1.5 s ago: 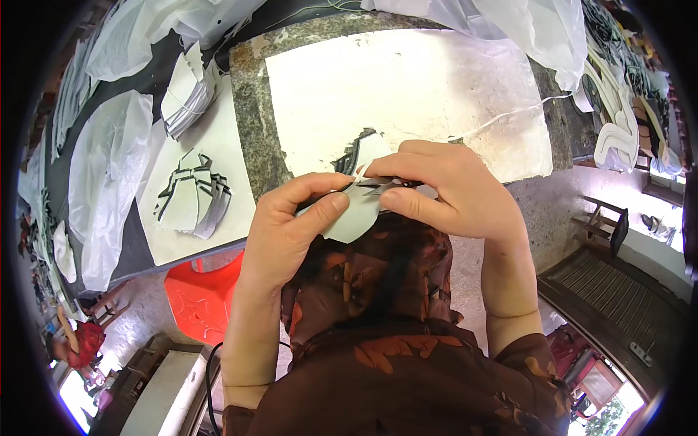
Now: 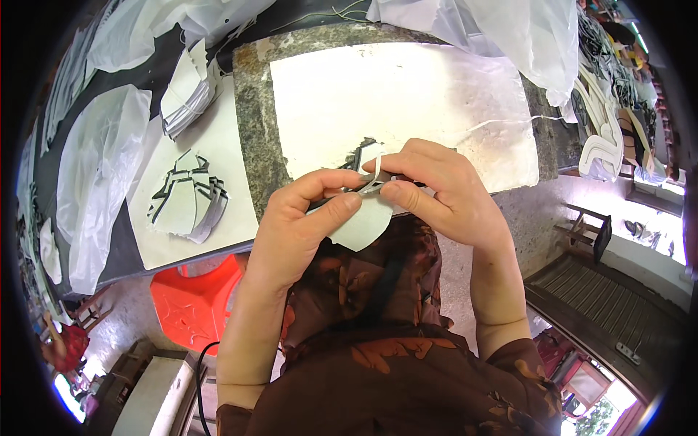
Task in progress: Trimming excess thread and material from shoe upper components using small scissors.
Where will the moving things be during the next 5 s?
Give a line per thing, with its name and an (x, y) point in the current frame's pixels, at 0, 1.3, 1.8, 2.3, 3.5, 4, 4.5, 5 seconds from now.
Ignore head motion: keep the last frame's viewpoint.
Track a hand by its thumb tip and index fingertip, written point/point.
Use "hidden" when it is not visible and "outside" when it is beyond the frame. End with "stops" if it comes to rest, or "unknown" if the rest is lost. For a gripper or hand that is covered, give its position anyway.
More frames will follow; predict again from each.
small black thread snips: (384, 183) (362, 202) (353, 252) (391, 234) (353, 184) (347, 189) (343, 190) (350, 173)
grey shoe piece with black edge: (360, 220) (297, 241) (170, 203) stops
long thin white tape strip: (480, 126) (442, 154) (439, 155) (456, 158) (464, 143) stops
left hand: (354, 200)/(359, 185) (281, 240)/(276, 238) (233, 227)/(227, 197) (345, 228)/(346, 218) (348, 233)/(359, 213) (345, 231)/(359, 211) (348, 229)/(358, 214) (351, 226)/(357, 211)
right hand: (385, 192)/(376, 164) (340, 211)/(340, 205) (344, 251)/(320, 242) (371, 243)/(368, 215) (359, 194)/(365, 185) (356, 193)/(360, 185) (356, 192)/(355, 186) (356, 181)/(361, 171)

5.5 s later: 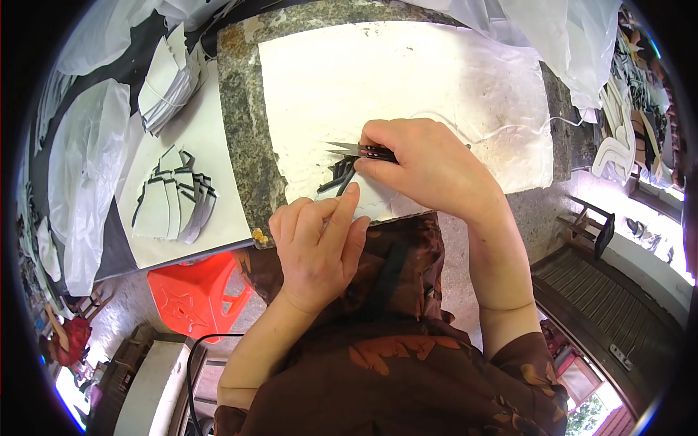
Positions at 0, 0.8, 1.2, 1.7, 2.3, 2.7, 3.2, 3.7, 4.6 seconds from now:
small black thread snips: (365, 152) (374, 139) (371, 136) (374, 129) (381, 125) (369, 125) (355, 126) (402, 136) (464, 147)
grey shoe piece with black edge: (373, 196) (373, 196) (373, 196) (373, 196) (373, 196) (373, 196) (373, 196) (380, 192) (392, 193)
long thin white tape strip: (485, 137) (491, 129) (493, 129) (493, 127) (500, 123) (494, 117) (495, 118) (497, 114) (508, 122)
left hand: (358, 219)/(353, 189) (354, 203)/(355, 185) (355, 203)/(359, 181) (353, 202)/(364, 174) (354, 199)/(364, 167) (354, 198)/(364, 165) (357, 203)/(346, 166) (361, 210)/(351, 169) (369, 211)/(351, 176)
right hand: (365, 163)/(377, 152) (371, 152)/(387, 144) (365, 148)/(383, 138) (368, 144)/(390, 135) (377, 140)/(383, 132) (372, 135)/(379, 126) (369, 136)/(371, 126) (394, 162)/(391, 146) (424, 157)/(423, 151)

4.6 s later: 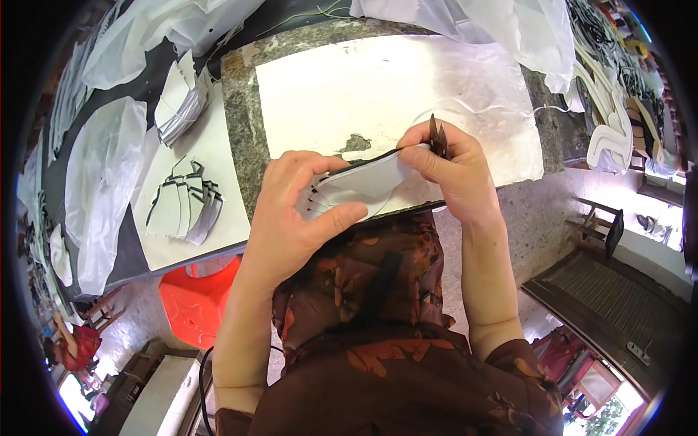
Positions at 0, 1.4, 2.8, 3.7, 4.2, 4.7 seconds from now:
small black thread snips: (438, 141) (374, 189) (385, 183) (346, 278) (372, 257) (387, 218)
grey shoe piece with black edge: (365, 181) (337, 228) (325, 231) (166, 212) stops
long thin white tape strip: (477, 111) (468, 123) (459, 129) (429, 178) (440, 169) (448, 169)
left hand: (354, 206)/(337, 175) (337, 210)/(343, 191) (316, 218)/(311, 219) (312, 242)/(324, 206) (319, 236)/(321, 213) (328, 228)/(326, 207)
right hand: (401, 153)/(401, 149) (377, 198)/(363, 177) (358, 192)/(363, 193) (347, 280)/(328, 270) (355, 275)/(333, 236) (353, 233)/(354, 230)

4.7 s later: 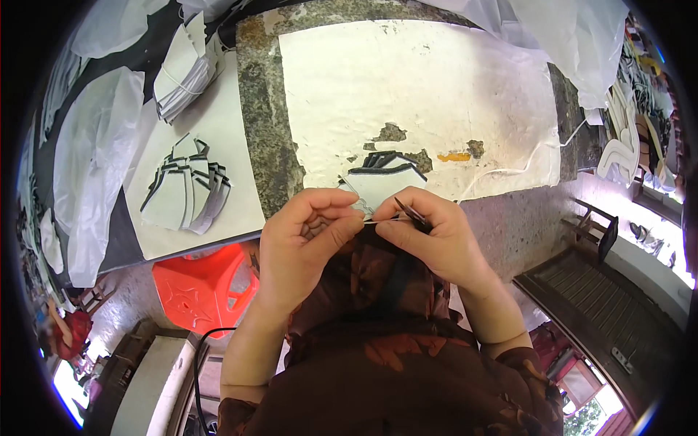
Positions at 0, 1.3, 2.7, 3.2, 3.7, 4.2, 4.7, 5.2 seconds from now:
small black thread snips: (416, 217) (387, 171) (388, 164) (396, 169) (395, 170) (415, 172) (420, 172) (428, 166)
long thin white tape strip: (484, 174) (489, 160) (495, 157) (505, 147) (506, 144) (511, 139) stops
left hand: (353, 224)/(352, 201) (355, 220)/(364, 195) (356, 212)/(360, 191) (356, 208)/(353, 184) (359, 202)/(359, 177) (357, 208)/(370, 179) (357, 210)/(379, 181) (354, 208)/(389, 180)
right hand: (379, 231)/(380, 226) (378, 177)/(384, 167) (382, 173)/(391, 166) (392, 175)/(401, 171) (390, 176)/(396, 172) (408, 175)/(418, 176) (411, 175)/(421, 176) (417, 168)/(425, 168)

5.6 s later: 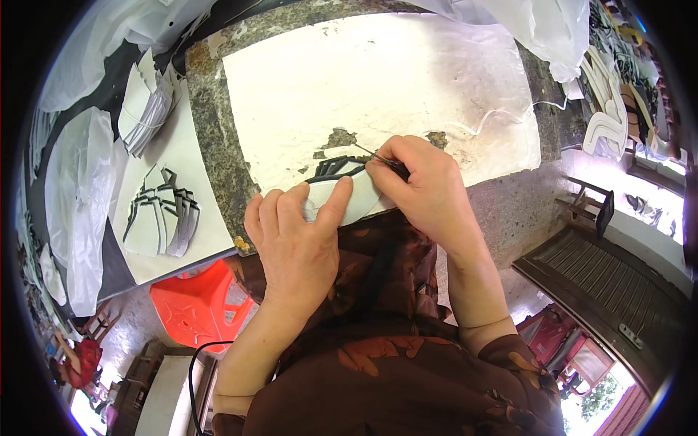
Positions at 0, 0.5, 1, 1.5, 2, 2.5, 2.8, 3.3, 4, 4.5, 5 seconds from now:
small black thread snips: (390, 163) (390, 164) (401, 183) (400, 188) (401, 180) (399, 172) (388, 165) (399, 182) (398, 186) (376, 175) (362, 205)
grey shoe piece with black edge: (349, 197) (349, 197) (349, 197) (349, 197) (349, 197) (349, 197) (349, 197) (349, 197) (337, 199) (313, 232) (336, 241)
right hand: (375, 166)/(385, 165) (376, 166)/(385, 167) (382, 182)/(386, 174) (389, 187)/(387, 176) (385, 178)/(388, 172) (379, 171)/(388, 167) (377, 168)/(385, 162) (381, 188)/(382, 173) (368, 196)/(370, 183) (394, 196)/(355, 184) (362, 220)/(343, 180)

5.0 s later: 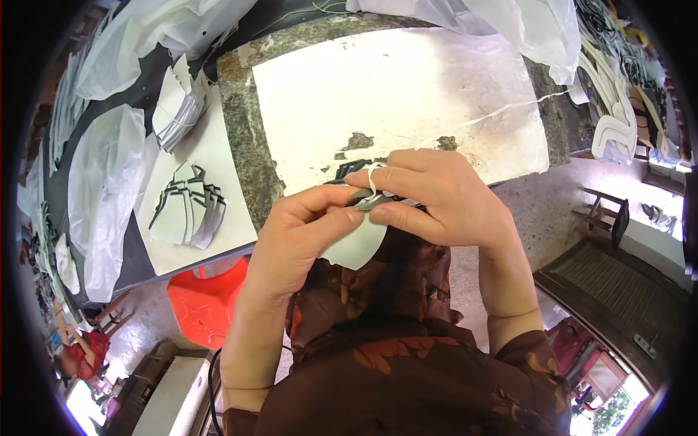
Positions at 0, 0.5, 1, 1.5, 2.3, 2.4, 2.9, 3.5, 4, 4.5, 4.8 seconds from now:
small black thread snips: (377, 199) (375, 194) (397, 172) (409, 176) (370, 213) (366, 218) (355, 266) (401, 217) (356, 191) (357, 179) (353, 177)
grey shoe piece with black edge: (353, 239) (357, 233) (356, 230) (350, 230) (173, 216) stops
long thin white tape strip: (485, 117) (486, 116) (487, 113) (476, 126) (452, 132) (440, 137) (450, 155) (459, 144) (455, 134) stops
left hand: (353, 211)/(362, 197) (357, 207)/(366, 192) (355, 207)/(359, 188) (254, 191)/(315, 209) (149, 224)/(141, 214) (157, 226)/(144, 208) (327, 220)/(347, 203) (349, 237)/(346, 224) (347, 238)/(350, 212) (347, 237)/(350, 214) (342, 231)/(346, 209)
right hand: (377, 214)/(360, 177) (375, 209)/(361, 180) (376, 186)/(376, 187) (372, 194)/(379, 196) (344, 205)/(336, 199) (343, 219)/(327, 210) (360, 261)/(329, 256) (366, 231)/(369, 216) (344, 200)/(348, 194) (349, 185)/(357, 179) (349, 186)/(357, 181)

